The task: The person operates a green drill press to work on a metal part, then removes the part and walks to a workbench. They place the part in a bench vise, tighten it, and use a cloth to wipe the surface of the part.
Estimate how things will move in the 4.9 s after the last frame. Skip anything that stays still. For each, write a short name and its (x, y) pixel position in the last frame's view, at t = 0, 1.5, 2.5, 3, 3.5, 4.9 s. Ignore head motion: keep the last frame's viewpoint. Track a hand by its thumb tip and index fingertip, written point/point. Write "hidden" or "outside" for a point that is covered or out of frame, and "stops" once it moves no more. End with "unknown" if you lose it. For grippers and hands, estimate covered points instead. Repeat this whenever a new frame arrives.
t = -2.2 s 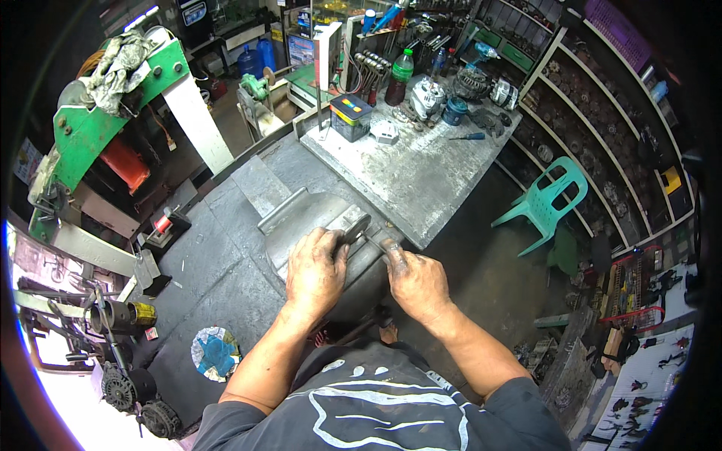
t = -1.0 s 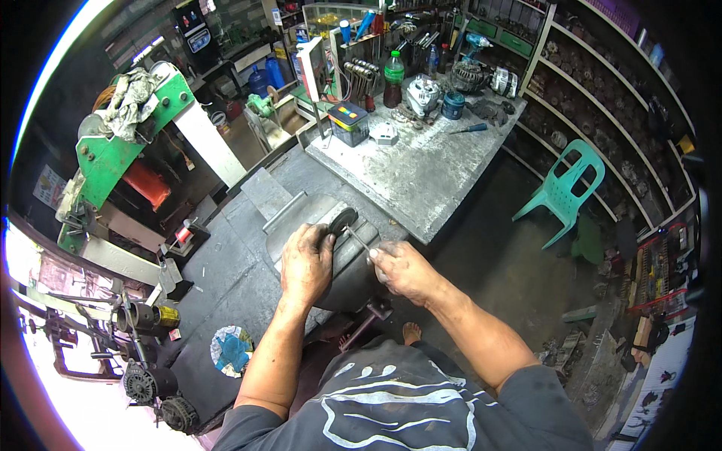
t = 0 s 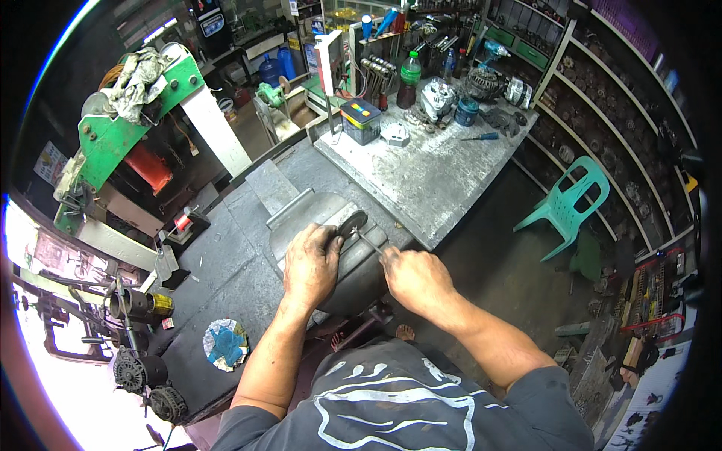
thin round metal file: (370, 244) (364, 238) (363, 239) (355, 236) (363, 247) (372, 260)
left hand: (339, 242)/(332, 232) (339, 242)/(334, 232) (339, 241)/(334, 233) (335, 238)/(331, 230) (334, 236)/(329, 228) (241, 344)/(237, 344)
right hand: (381, 257)/(387, 257) (375, 256)/(384, 256) (378, 258)/(385, 259) (363, 260)/(370, 257) (379, 269)/(388, 273) (379, 291)/(368, 277)

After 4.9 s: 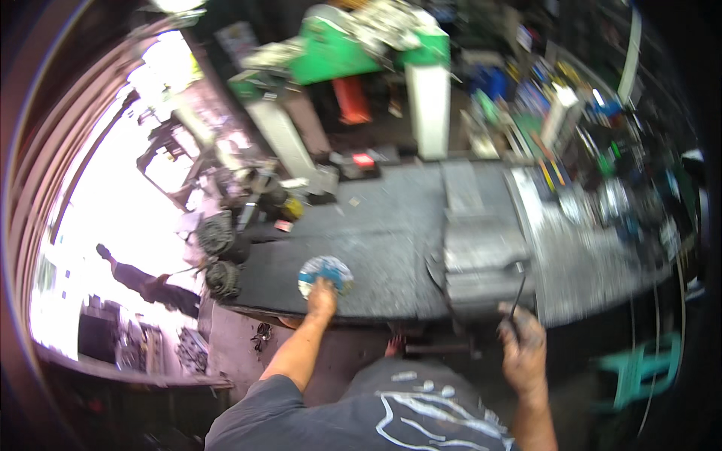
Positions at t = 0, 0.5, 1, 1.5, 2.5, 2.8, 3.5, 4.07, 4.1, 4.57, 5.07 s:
thin round metal file: (517, 300) (396, 281) (433, 273) (446, 304) (514, 297) (513, 287) (513, 281) (508, 281) (507, 278) (515, 268) (520, 286)
blue and white round cloth: (325, 276) (418, 334) (452, 343) (460, 353) (496, 354) (491, 345) (488, 329) (485, 339) (485, 334) (495, 312) (504, 344)
left hand: (335, 287)/(330, 284) (407, 298)/(404, 283) (438, 325)/(445, 303) (452, 319)/(455, 308) (486, 269)/(486, 237) (494, 266)/(496, 252) (493, 268)/(492, 257) (491, 264)/(488, 255) (490, 263)/(488, 255) (492, 264)/(490, 254) (495, 267)/(493, 258)
right hand: (503, 327)/(505, 311) (411, 313)/(412, 301) (460, 279)/(437, 280) (467, 331)/(457, 315) (516, 334)/(525, 311) (509, 329)/(518, 302) (515, 303)/(515, 290) (512, 292)/(504, 284) (510, 291)/(503, 284) (520, 284)/(510, 272) (526, 299)/(523, 291)

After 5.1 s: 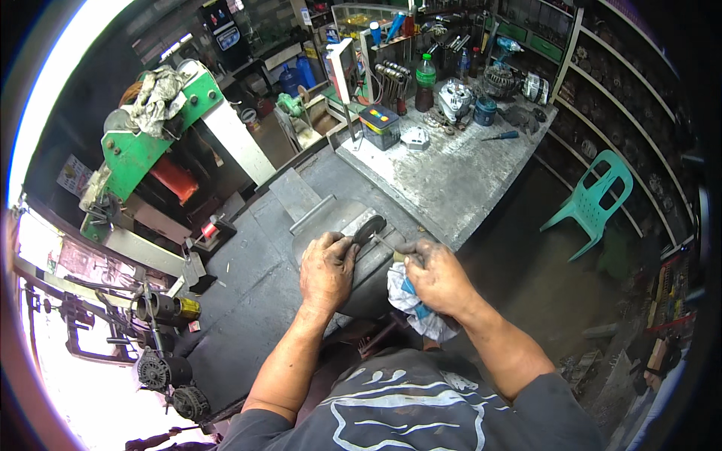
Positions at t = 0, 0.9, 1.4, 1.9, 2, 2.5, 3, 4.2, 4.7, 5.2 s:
thin round metal file: (389, 248) (392, 249) (381, 238) (388, 243) (387, 241) (373, 237) (377, 250) (381, 247) (384, 238) (392, 247)
blue and white round cloth: (415, 304) (480, 277) (452, 274) (472, 286) (471, 284) (445, 276) (401, 300) (411, 293) (404, 284) (475, 263)
left hand: (356, 248)/(350, 241) (353, 251)/(346, 244) (351, 247)/(345, 239) (347, 247)/(343, 240) (345, 247)/(340, 241) (339, 246)/(335, 241) (345, 252)/(340, 244) (350, 252)/(344, 244) stops
right hand: (402, 256)/(397, 248) (409, 267)/(407, 256) (391, 251)/(397, 243) (405, 261)/(404, 252) (404, 260)/(402, 251) (386, 251)/(382, 255) (381, 253)/(372, 261) (390, 250)/(382, 262) (395, 239)/(389, 250) (404, 263)/(405, 251)

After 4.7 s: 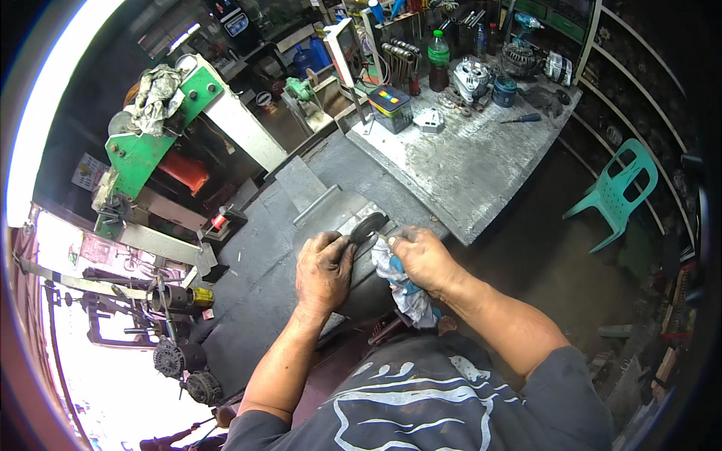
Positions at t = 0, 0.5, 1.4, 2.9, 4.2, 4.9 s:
thin round metal file: (384, 237) (396, 243) (391, 251) (373, 240) (385, 239) (396, 246)
blue and white round cloth: (404, 286) (484, 265) (468, 296) (376, 299) (424, 290) (480, 281)
right hand: (395, 238)/(389, 249) (408, 261)/(410, 248) (401, 273)/(405, 255) (381, 262)/(389, 257) (398, 244)/(387, 255) (407, 263)/(411, 251)

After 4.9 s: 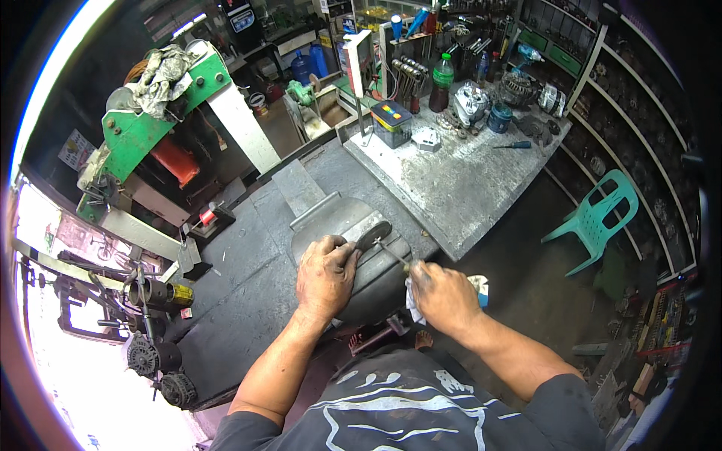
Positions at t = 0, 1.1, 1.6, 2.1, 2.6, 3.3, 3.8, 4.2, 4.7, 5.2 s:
thin round metal file: (395, 256) (390, 245) (401, 260) (384, 244) (401, 259) (395, 260) (383, 246) (381, 258) (376, 243) (378, 263)
blue and white round cloth: (474, 292) (449, 287) (410, 311) (448, 288) (405, 312) (400, 312) (448, 295) (378, 318) (435, 295) (382, 331)
right hand: (405, 273)/(409, 261) (401, 271)/(406, 259) (407, 277)/(412, 261) (397, 269)/(403, 253) (404, 276)/(412, 260) (399, 280)/(406, 270) (391, 270)/(398, 260) (382, 284)/(388, 276) (381, 274)/(389, 265) (380, 279)/(386, 278)

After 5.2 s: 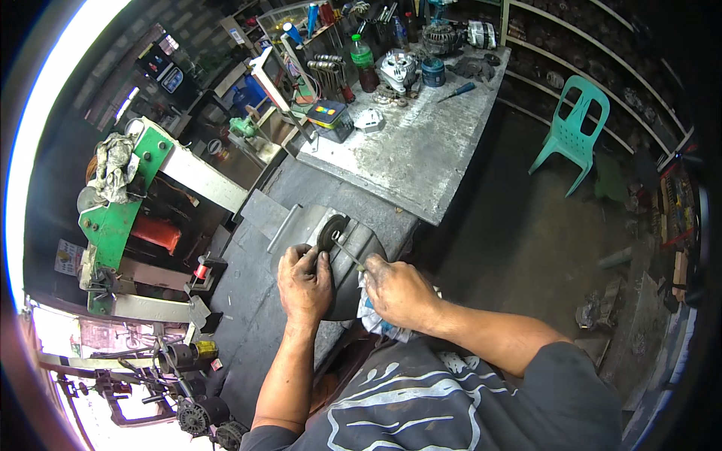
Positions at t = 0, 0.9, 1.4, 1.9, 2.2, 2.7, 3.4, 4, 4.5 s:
thin round metal file: (350, 256) (348, 237) (354, 233) (359, 247) (348, 244) (350, 237) (360, 241) (364, 232) (374, 245)
blue and white round cloth: (378, 318) (400, 272) (404, 267) (392, 293) (379, 288) (409, 276) (407, 285) (391, 265) (393, 293)
left hand: (323, 255)/(318, 248) (324, 256)/(319, 250) (328, 256)/(322, 246) (331, 256)/(324, 249) (330, 256)/(324, 249) (324, 259)/(317, 251) (327, 257)/(317, 249) (336, 257)/(329, 247) (338, 260)/(329, 246)
right hand: (357, 270)/(364, 267) (363, 231)/(356, 245) (366, 227)/(366, 228) (377, 260)/(381, 253) (354, 245)/(355, 255) (379, 228)/(368, 245) (384, 250)/(386, 242) (384, 247)/(377, 233) (385, 264)/(382, 244)

